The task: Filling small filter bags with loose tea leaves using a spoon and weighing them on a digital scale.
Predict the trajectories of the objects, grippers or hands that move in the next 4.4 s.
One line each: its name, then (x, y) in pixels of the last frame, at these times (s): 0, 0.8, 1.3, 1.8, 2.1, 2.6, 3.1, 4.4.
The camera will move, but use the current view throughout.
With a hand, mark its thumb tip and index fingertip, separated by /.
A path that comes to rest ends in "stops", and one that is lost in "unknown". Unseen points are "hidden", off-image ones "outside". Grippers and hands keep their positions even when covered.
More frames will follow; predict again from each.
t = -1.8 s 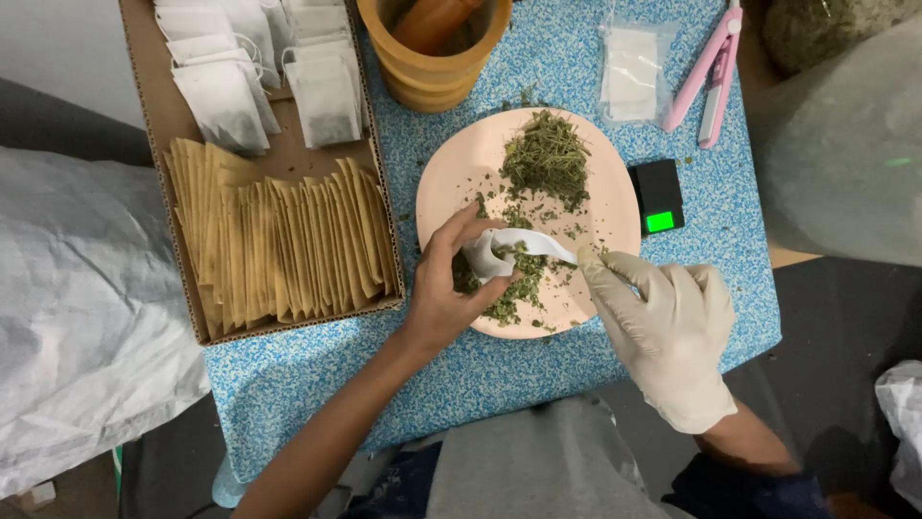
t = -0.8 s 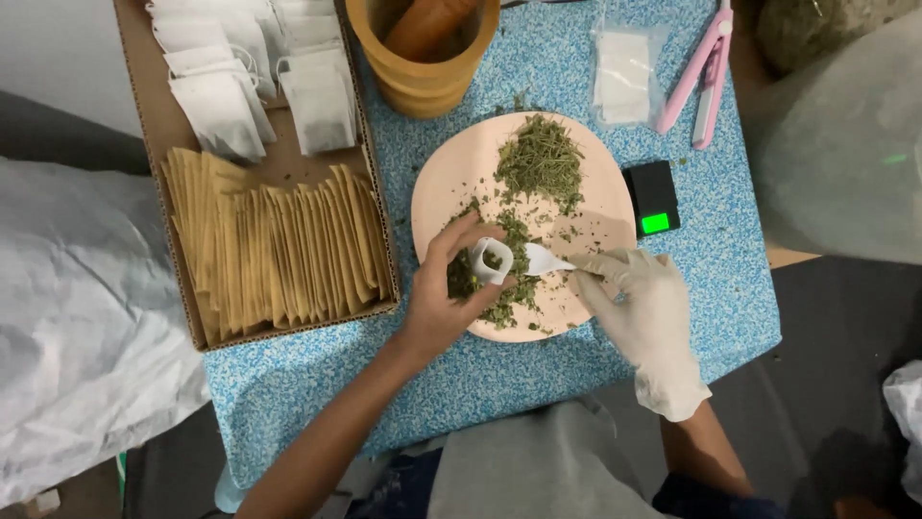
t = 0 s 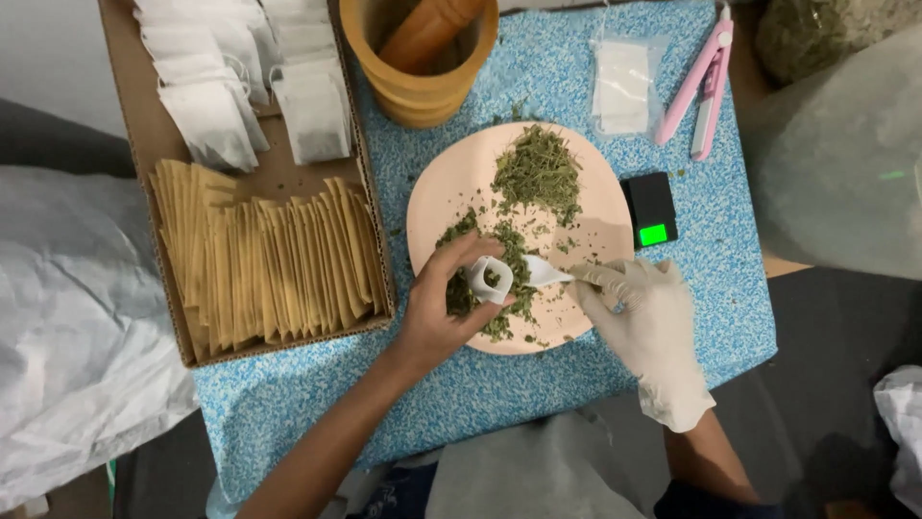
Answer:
white plastic spoon: (563, 275) (572, 275) (565, 272) (548, 274) (587, 255) (549, 299) stops
white filter tea bag: (490, 280) (487, 280) (485, 276) (481, 277) (477, 265) (513, 294) (558, 320) (663, 164)
left hand: (509, 296)/(479, 227) (504, 295)/(474, 230) (503, 297)/(468, 226) (504, 298)/(467, 223) (491, 283)/(474, 232) (492, 296)/(522, 246) (544, 327)/(575, 256) (663, 194)/(659, 158)
right hand: (574, 279)/(578, 281) (582, 283)/(581, 279) (586, 280)/(588, 289) (578, 287)/(573, 279) (600, 264)/(599, 253) (567, 315)/(571, 286) (554, 322)/(551, 303) (682, 146)/(685, 150)

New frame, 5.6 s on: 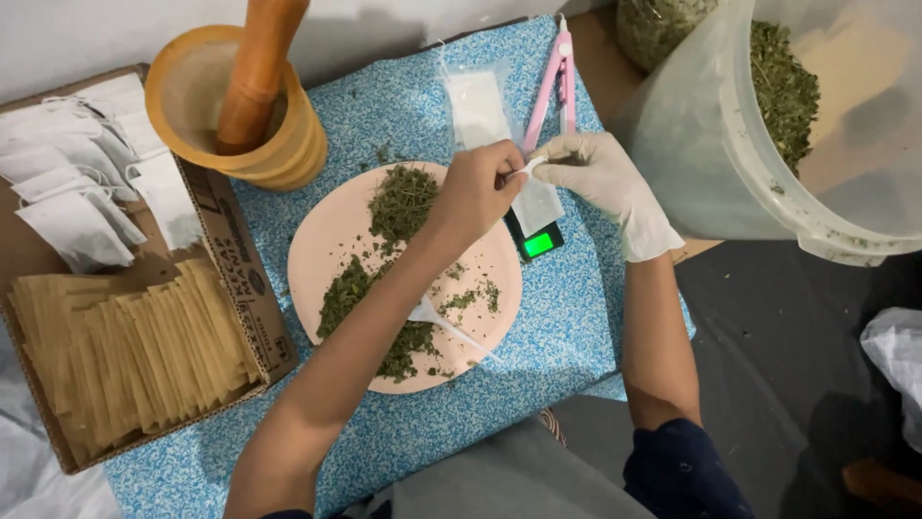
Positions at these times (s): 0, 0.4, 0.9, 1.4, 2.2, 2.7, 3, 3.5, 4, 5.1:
white filter tea bag: (534, 200) (530, 204) (528, 202) (528, 202) (527, 204) (520, 190) (326, 225) outside (16, 246) (43, 227)
left hand: (522, 177)/(521, 175) (510, 181)/(508, 180) (513, 179)/(506, 170) (485, 168)/(486, 174) (512, 178)/(495, 174) (503, 175)/(492, 194) (319, 198)/(309, 216) outside outside (5, 172)/(20, 179)
right hand: (530, 174)/(530, 159) (537, 175)/(533, 162) (543, 167)/(541, 154) (546, 148)/(536, 141) (534, 163)/(524, 158) (508, 205)/(507, 163) (360, 205)/(355, 188) (37, 213)/(41, 217) (33, 197)/(21, 199) (49, 186)/(50, 160)

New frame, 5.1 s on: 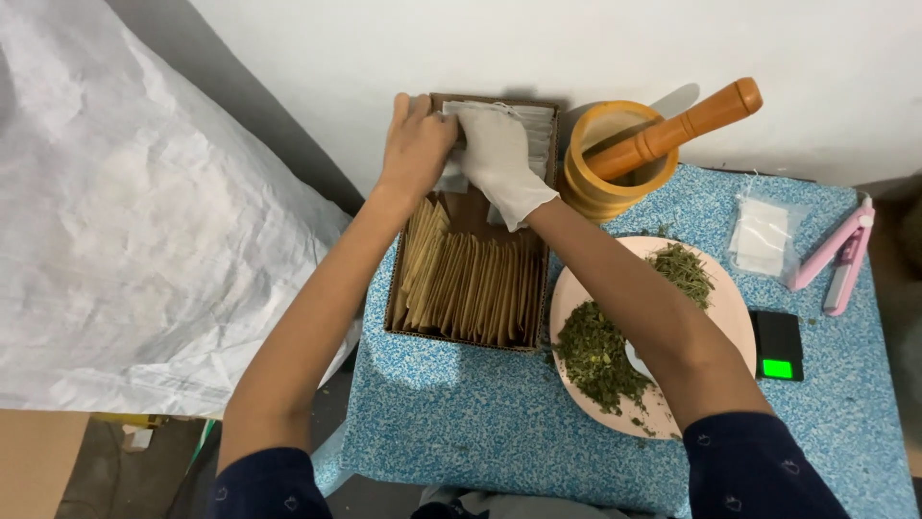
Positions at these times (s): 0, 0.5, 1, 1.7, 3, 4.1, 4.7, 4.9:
left hand: (442, 132)/(444, 139) (422, 139)/(441, 125) (434, 133)/(448, 126) (438, 158)/(443, 159) (737, 289)/(735, 285) (755, 183)/(756, 198) (735, 221)/(737, 212) (740, 204)/(744, 201)
right hand: (451, 150)/(462, 136) (458, 143)/(452, 142) (449, 158)/(450, 136) (463, 156)/(463, 152) (826, 244)/(825, 220) (787, 269)/(792, 271) (780, 270)/(787, 273) (779, 270)/(793, 273)

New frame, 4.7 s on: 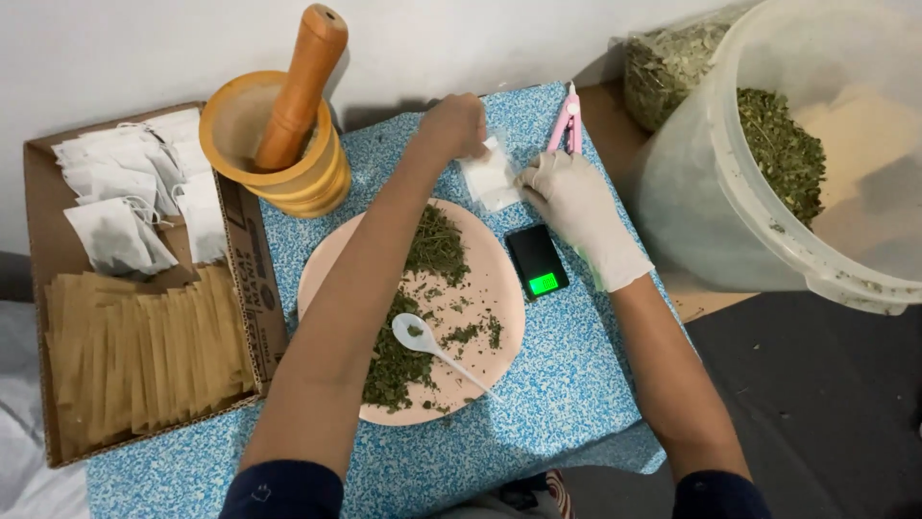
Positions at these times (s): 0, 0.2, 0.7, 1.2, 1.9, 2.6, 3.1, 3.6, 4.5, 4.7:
white filter tea bag: hidden hidden hidden hidden (479, 139) (472, 176) (388, 265) (356, 276) (371, 292) (367, 295)
clear plastic packet of empty filter bags: (490, 176) (488, 166) (489, 167) (485, 156) (488, 169) (475, 168) (465, 168) stops
left hand: (483, 155)/(478, 147) (478, 137)/(471, 134) (477, 130)/(478, 118) (474, 101)/(474, 89) (471, 127)/(473, 111) (455, 169)/(445, 158) (336, 273)/(352, 257) (363, 304)/(352, 306) (358, 319)/(360, 309) (355, 317)/(353, 309)
right hand: (522, 190)/(529, 191) (519, 192)/(531, 190) (523, 198)/(522, 189) (523, 193)/(522, 186) (522, 194)/(523, 187) (565, 159)/(516, 148) (427, 264)/(423, 263) (366, 330)/(379, 283) (388, 321)/(388, 304) (387, 321)/(382, 304)

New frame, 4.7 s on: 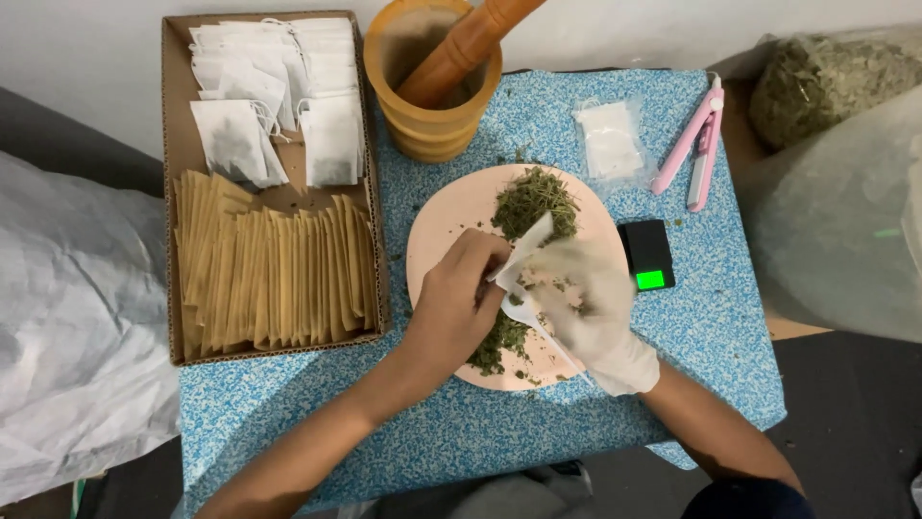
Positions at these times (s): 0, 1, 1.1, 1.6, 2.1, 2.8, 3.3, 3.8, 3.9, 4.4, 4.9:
white filter tea bag: (523, 252) (517, 288) (509, 277) (505, 297) (505, 288) (518, 286) (528, 284) (563, 297) (567, 302) (562, 295) (535, 289)
left hand: (502, 271)/(510, 263) (513, 286)/(510, 279) (514, 272)/(502, 274) (511, 287)/(506, 282) (500, 299)/(506, 269) (502, 305)/(513, 251) (507, 284)/(507, 233) (560, 324)/(562, 246) (565, 324)/(566, 253) (555, 310)/(554, 259) (535, 299)/(548, 250)
right hand: (528, 281)/(527, 263) (557, 266)/(556, 256) (529, 292)/(557, 248) (498, 316)/(525, 304) (487, 324)/(502, 310) (496, 316)/(486, 299) (504, 302)/(519, 253) (527, 324)/(550, 268) (529, 332)/(556, 275) (537, 340)/(561, 265) (539, 328)/(561, 276)

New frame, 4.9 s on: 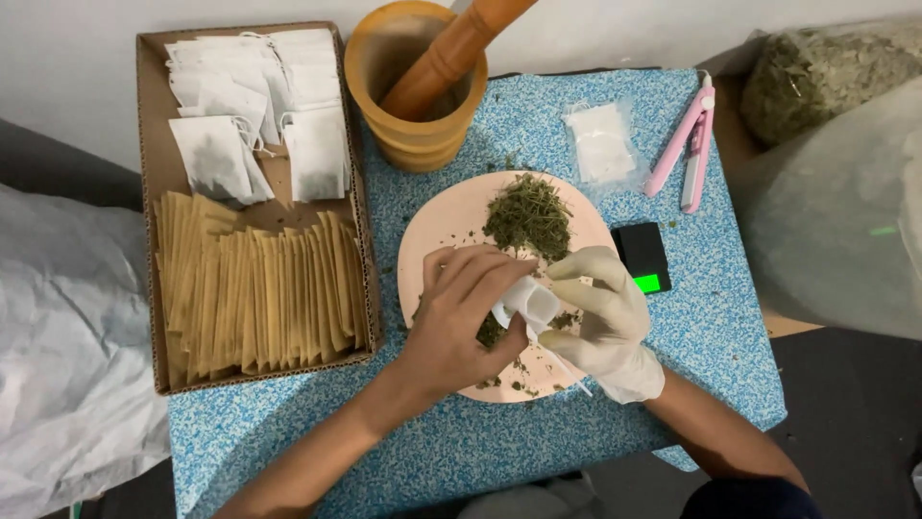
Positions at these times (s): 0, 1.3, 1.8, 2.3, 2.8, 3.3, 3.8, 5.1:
white plastic spoon: (555, 352) (538, 333) (512, 321) (529, 343) (578, 319) (534, 312) (565, 293) (539, 302)
white filter tea bag: (526, 304) (475, 335) (453, 352) (453, 348) (474, 325) (470, 317) (471, 317) (495, 315)
left hand: (525, 314)/(537, 265) (489, 343)/(480, 302) (472, 359)/(455, 322) (473, 353)/(454, 322) (485, 347)/(474, 299) (482, 336)/(468, 291) (487, 338)/(469, 285) (519, 343)/(502, 279)
right hand: (531, 343)/(551, 290) (540, 348)/(551, 337) (516, 327)/(511, 329) (541, 361)/(543, 367) (586, 335)/(575, 315) (544, 315)/(552, 319) (570, 299)/(575, 302) (617, 267)/(584, 296)

